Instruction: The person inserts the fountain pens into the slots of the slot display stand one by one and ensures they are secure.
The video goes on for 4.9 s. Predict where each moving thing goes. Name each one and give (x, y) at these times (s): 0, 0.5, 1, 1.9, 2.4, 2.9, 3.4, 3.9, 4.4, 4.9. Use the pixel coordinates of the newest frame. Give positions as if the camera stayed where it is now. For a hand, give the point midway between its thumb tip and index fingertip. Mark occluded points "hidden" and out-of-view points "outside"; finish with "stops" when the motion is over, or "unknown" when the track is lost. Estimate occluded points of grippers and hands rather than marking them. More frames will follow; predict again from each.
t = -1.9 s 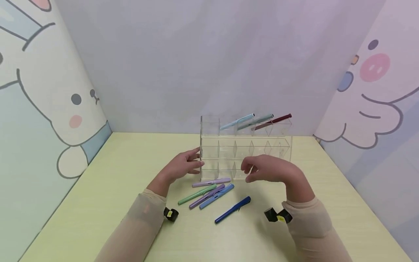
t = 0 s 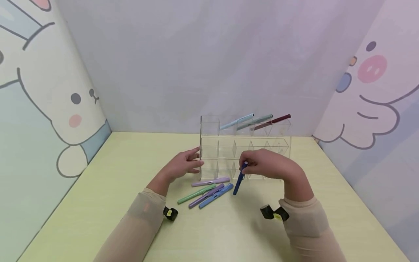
dark blue fountain pen: (240, 178) (247, 147) (251, 132) (244, 138) (239, 141) (237, 144) stops
right hand: (243, 173) (254, 136) (264, 122) (254, 128) (249, 132) (248, 134) (250, 135) (248, 136) (248, 137) (249, 134)

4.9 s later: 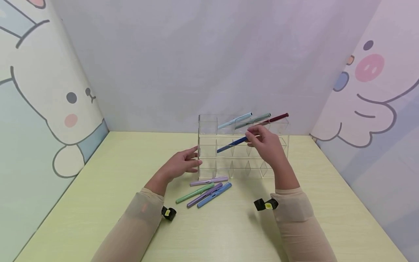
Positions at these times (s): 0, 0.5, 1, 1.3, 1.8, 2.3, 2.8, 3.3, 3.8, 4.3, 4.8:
sky blue fountain pen: (215, 195) (215, 195) (215, 195) (215, 195) (214, 195) (214, 195) (213, 195) (217, 191) (221, 189) (225, 185) (239, 175)
right hand: (248, 134) (250, 132) (236, 155) (227, 177) (226, 191) (228, 194) (230, 192) (229, 190) (230, 185) (232, 179) (243, 167)

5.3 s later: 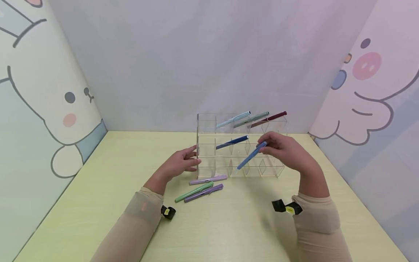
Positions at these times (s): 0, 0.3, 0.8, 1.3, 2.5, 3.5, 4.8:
sky blue fountain pen: (252, 155) (263, 145) (270, 132) (264, 135) (250, 141) stops
right hand: (261, 149) (275, 138) (285, 124) (278, 127) (264, 133) (261, 137) (274, 127)

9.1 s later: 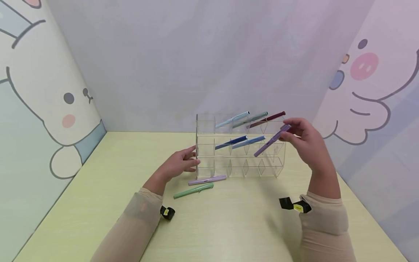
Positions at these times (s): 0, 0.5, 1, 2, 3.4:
purple fountain pen: (272, 140) (286, 132) (282, 132) (269, 140) (267, 142)
right hand: (285, 128) (303, 121) (299, 123) (286, 130) (286, 129)

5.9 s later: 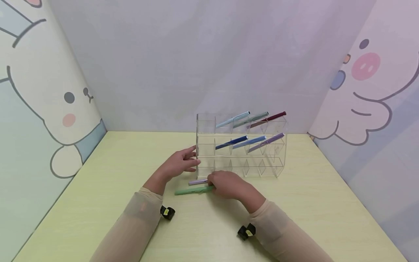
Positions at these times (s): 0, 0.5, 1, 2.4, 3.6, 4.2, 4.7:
light green fountain pen: (195, 191) (205, 185) (215, 181) (247, 153) (242, 159) (236, 163) (232, 165)
right hand: (213, 190) (218, 181) (225, 175) (259, 147) (253, 155) (248, 160) (245, 163)

